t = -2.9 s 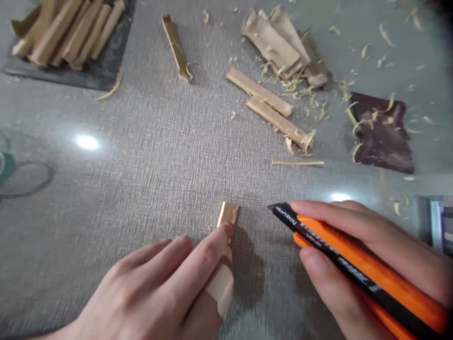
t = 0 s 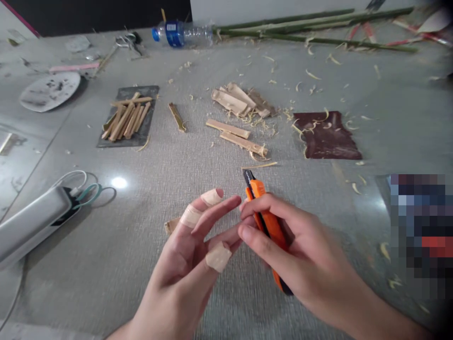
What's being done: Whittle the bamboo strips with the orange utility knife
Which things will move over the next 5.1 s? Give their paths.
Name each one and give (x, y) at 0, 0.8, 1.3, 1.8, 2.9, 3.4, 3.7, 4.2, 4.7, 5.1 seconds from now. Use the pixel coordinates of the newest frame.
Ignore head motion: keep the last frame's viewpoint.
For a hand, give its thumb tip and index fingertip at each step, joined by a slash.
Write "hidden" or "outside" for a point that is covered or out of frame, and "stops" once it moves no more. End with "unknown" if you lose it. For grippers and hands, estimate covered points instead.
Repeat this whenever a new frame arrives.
orange utility knife: (268, 230) (268, 231) (287, 208) (279, 201) (269, 199) (268, 197) (267, 195) (220, 195) (217, 199) (215, 206)
flat bamboo strip: (193, 219) (193, 219) (193, 219) (193, 219) (187, 205) (185, 211) (181, 213) (170, 215) (173, 204) (173, 201)
left hand: (230, 240)/(220, 197) (229, 244)/(219, 200) (231, 294)/(234, 246) unknown
right hand: (241, 226)/(241, 227) (240, 228)/(245, 230) (266, 208)/(257, 204) (260, 211)/(252, 207) (262, 199)/(256, 184) unknown

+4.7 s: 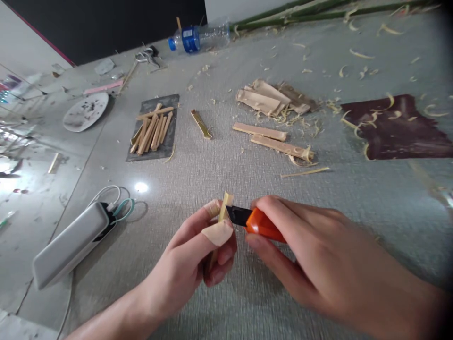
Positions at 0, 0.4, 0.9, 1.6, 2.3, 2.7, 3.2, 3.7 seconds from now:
orange utility knife: (268, 225) (266, 233) (263, 223) (303, 161) (288, 190) (278, 205) (264, 216) (261, 222)
flat bamboo strip: (218, 233) (216, 229) (217, 221) (198, 235) (207, 219) (213, 230) (209, 233) (212, 234)
left hand: (234, 220)/(232, 232) (240, 229)/(229, 242) (240, 214)/(228, 233) (210, 196)/(234, 219) (227, 213)/(235, 210) (219, 205)/(239, 219) (218, 209)/(227, 226) (224, 212)/(224, 231)
right hand: (247, 236)/(264, 237) (243, 242)/(257, 237) (245, 230)/(258, 227) (281, 164)/(299, 168) (259, 190)/(278, 198) (252, 209)/(280, 220) (239, 227)/(267, 227) (238, 231)/(266, 232)

